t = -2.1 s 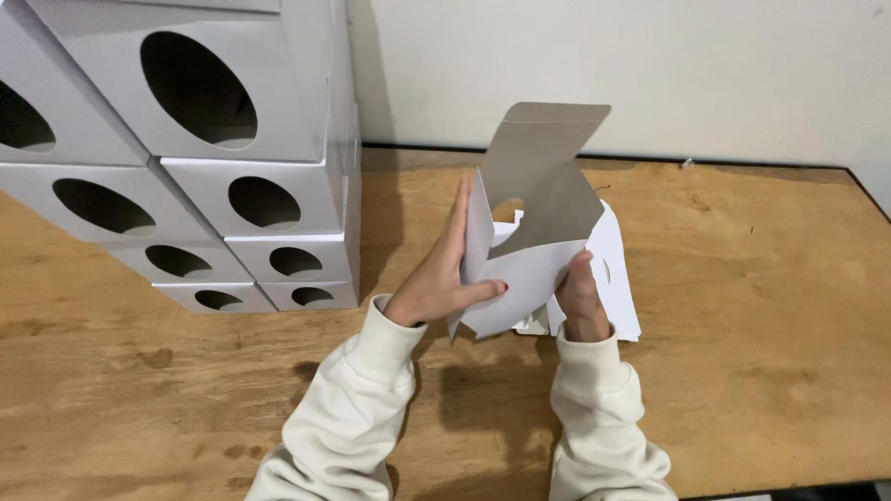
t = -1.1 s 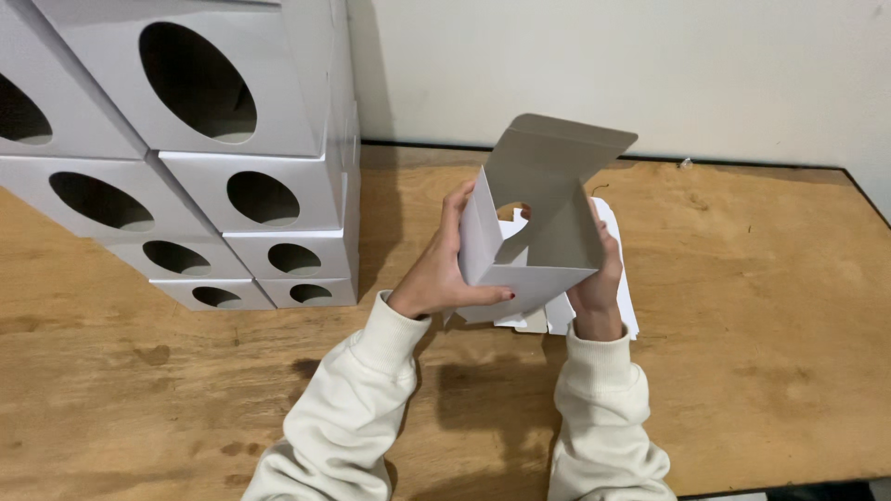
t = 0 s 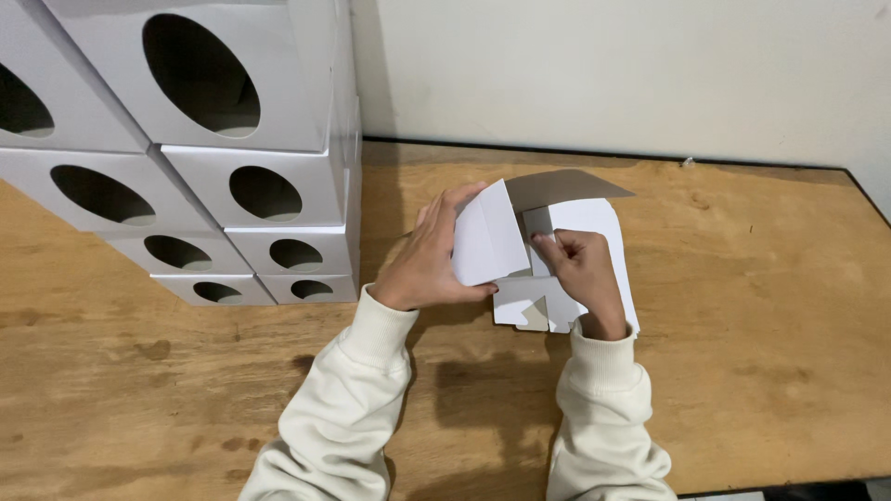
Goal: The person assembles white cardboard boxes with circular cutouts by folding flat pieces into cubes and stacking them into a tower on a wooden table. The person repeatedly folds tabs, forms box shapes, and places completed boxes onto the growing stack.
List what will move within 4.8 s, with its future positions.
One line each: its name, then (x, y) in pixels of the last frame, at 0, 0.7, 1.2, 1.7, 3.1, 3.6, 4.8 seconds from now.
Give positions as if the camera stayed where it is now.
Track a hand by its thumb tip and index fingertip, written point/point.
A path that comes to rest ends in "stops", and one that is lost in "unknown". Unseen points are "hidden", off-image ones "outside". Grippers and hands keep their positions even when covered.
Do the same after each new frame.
white cardboard box with round cutout: (501, 239) (504, 251) (500, 252) (505, 256) (527, 300) (504, 358) (498, 333)
left hand: (496, 303)/(487, 196) (499, 303)/(508, 214) (503, 289)/(504, 202) (501, 305)/(523, 223) (496, 326)/(513, 238) (481, 235)/(506, 229) (455, 222)/(505, 248)
right hand: (539, 246)/(556, 277) (561, 242)/(565, 201) (516, 244)/(527, 224) (515, 244)/(508, 254) (591, 233)/(598, 221) (555, 253)/(564, 239) (579, 235)/(574, 240)

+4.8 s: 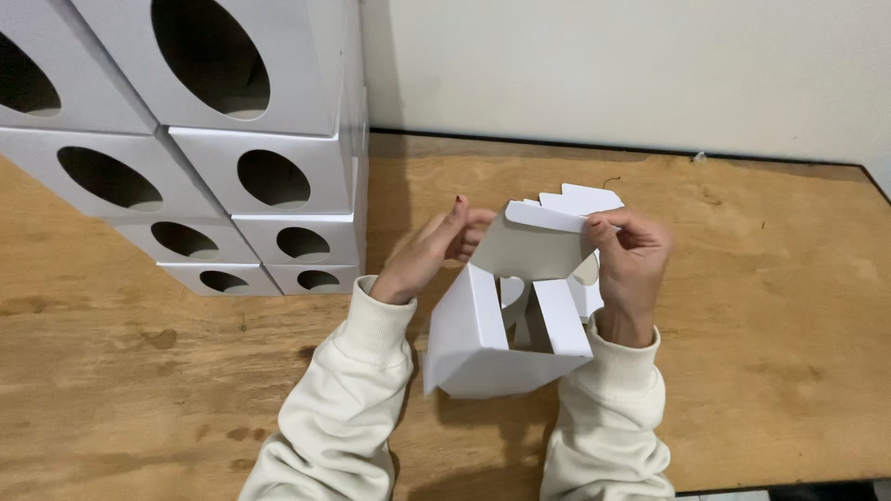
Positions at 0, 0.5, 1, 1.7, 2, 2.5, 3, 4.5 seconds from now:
white cardboard box with round cutout: (508, 323) (521, 313) (524, 313) (523, 262) (527, 225) (521, 269) (530, 272) (529, 268)
left hand: (466, 208)/(517, 237) (514, 328)/(529, 251) (504, 271)/(529, 273) (479, 222)/(494, 188) (546, 310)/(482, 165) (529, 344)/(540, 203) (531, 348)/(555, 213) (534, 342)/(555, 208)
right hand: (592, 224)/(587, 230) (547, 314)/(538, 274) (546, 274)/(531, 281) (579, 218)/(556, 235) (597, 204)/(570, 217) (558, 257)/(555, 224) (559, 247)/(566, 228) (624, 224)/(593, 174)

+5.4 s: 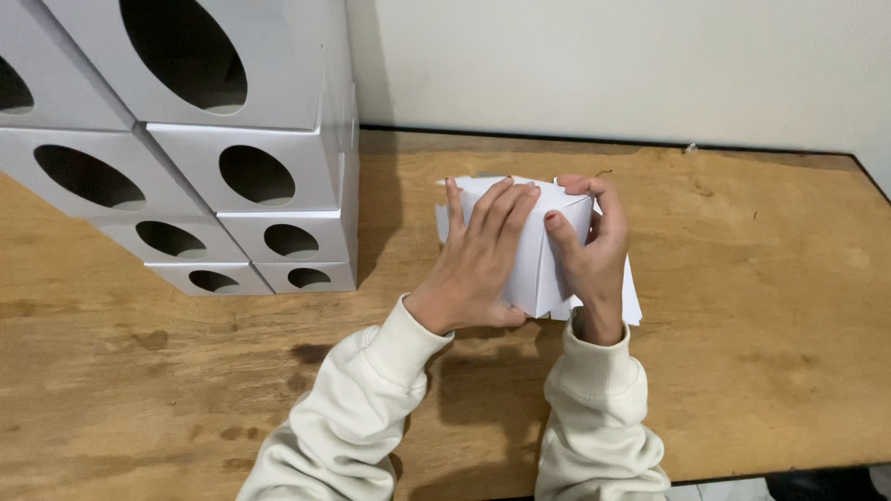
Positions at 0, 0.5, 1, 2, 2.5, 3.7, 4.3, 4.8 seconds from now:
white cardboard box with round cutout: (526, 244) (562, 176) (491, 220) (456, 238) (456, 245) (453, 247) (455, 256) (459, 287)
left hand: (515, 319)/(540, 199) (517, 259)/(433, 140) (491, 287)/(450, 163) (447, 250)/(443, 232) (420, 223)/(414, 210) (428, 246)/(412, 264) (438, 248)/(406, 232) (456, 238)/(463, 247)
right hand: (545, 223)/(571, 199) (597, 235)/(624, 197) (554, 211)/(540, 199) (486, 222)/(492, 243) (500, 226)/(502, 253) (499, 263)/(508, 278) (504, 258)/(517, 258) (487, 270)/(465, 253)

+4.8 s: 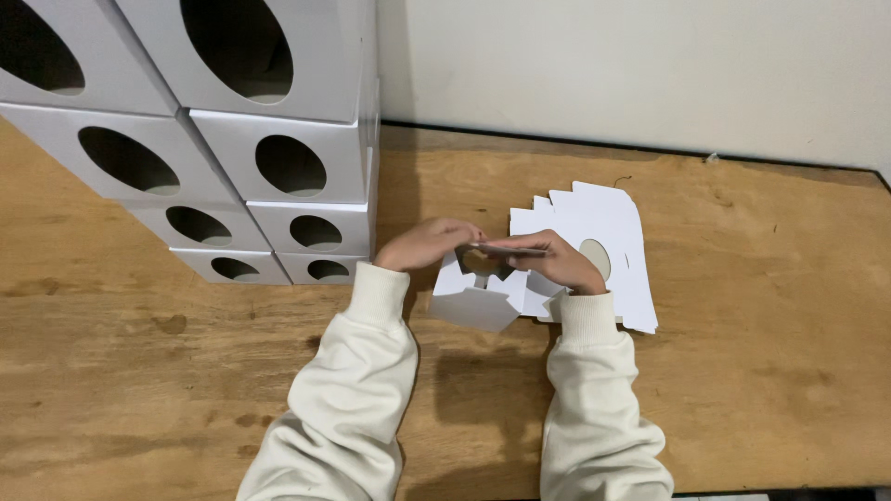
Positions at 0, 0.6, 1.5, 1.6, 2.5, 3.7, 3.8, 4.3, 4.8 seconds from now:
white cardboard box with round cutout: (479, 288) (479, 290) (481, 290) (481, 288) (483, 290) (528, 206) (528, 207) (525, 212) (510, 218)
left hand: (479, 238)/(485, 248) (469, 289)/(477, 264) (482, 257)/(478, 262) (481, 256)/(474, 262) (461, 277)/(479, 270) (508, 220)/(496, 222) (506, 218)/(496, 221) (508, 238)/(500, 227) (543, 279)/(527, 260)
right hand: (507, 272)/(486, 254) (491, 289)/(485, 270) (507, 262)/(501, 261) (505, 260)/(505, 260) (518, 260)/(508, 257) (539, 232)/(571, 173) (538, 231)/(572, 171) (540, 238)/(566, 167) (559, 228)/(572, 194)

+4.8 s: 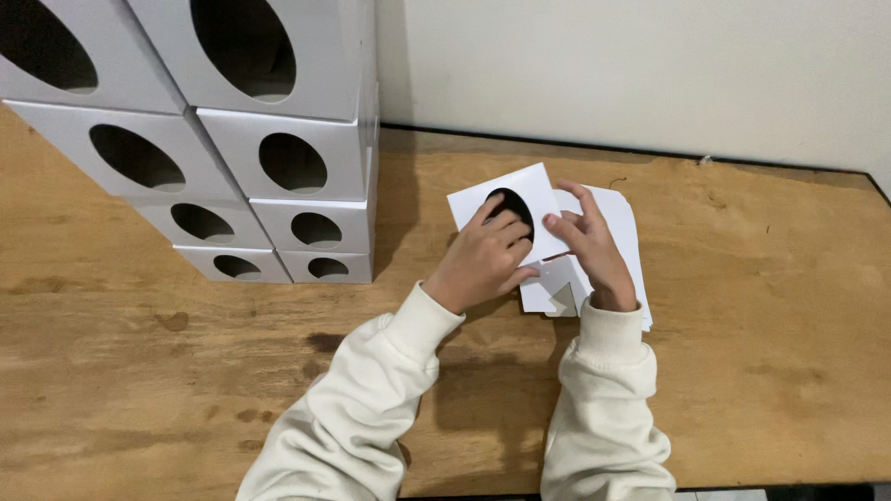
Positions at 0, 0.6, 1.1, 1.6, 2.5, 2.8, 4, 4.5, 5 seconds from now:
white cardboard box with round cutout: (507, 216) (426, 275) (352, 326) (206, 313) (211, 298) (227, 302) stops
left hand: (539, 274)/(522, 257) (412, 285)/(407, 257) (84, 365)/outside (10, 225)/(63, 174) (102, 255)/(163, 222) (67, 250)/(123, 203) outside/(81, 80) outside outside
right hand: (555, 226)/(567, 194) (460, 347)/(457, 246) (379, 400)/(374, 292) (237, 377)/(242, 279) (242, 352)/(257, 273) (302, 275)/(364, 225) (353, 160)/(366, 114) (349, 130)/(401, 42) outside

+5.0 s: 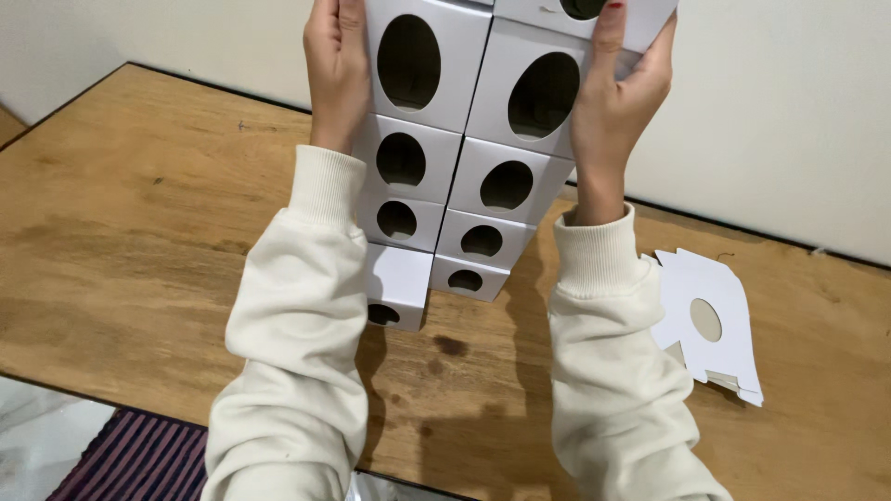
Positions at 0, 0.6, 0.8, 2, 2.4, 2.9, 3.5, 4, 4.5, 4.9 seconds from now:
flat white cardboard box blank: (696, 321) (696, 321) (696, 321) (696, 321) (696, 321) (692, 315) (753, 296) (801, 279) (781, 294) (753, 270)
left hand: (349, 1)/(368, 21) (349, 51)/(362, 22) (340, 107)/(358, 78) (317, 185)/(332, 138) (663, 302)/(656, 276) (639, 316)/(622, 304) (714, 290)/(735, 279) (739, 363)/(775, 273) (683, 344)/(702, 287) (669, 247)/(662, 291)
right hand: (618, 13)/outside (577, 97)/(630, 70) (553, 161)/(592, 135) (562, 255)/(598, 222) (673, 270)/(692, 257) (691, 346)/(706, 337) (744, 300)/(762, 315) (752, 361)/(753, 258) (798, 392)/(752, 336) (832, 288)/(792, 299)

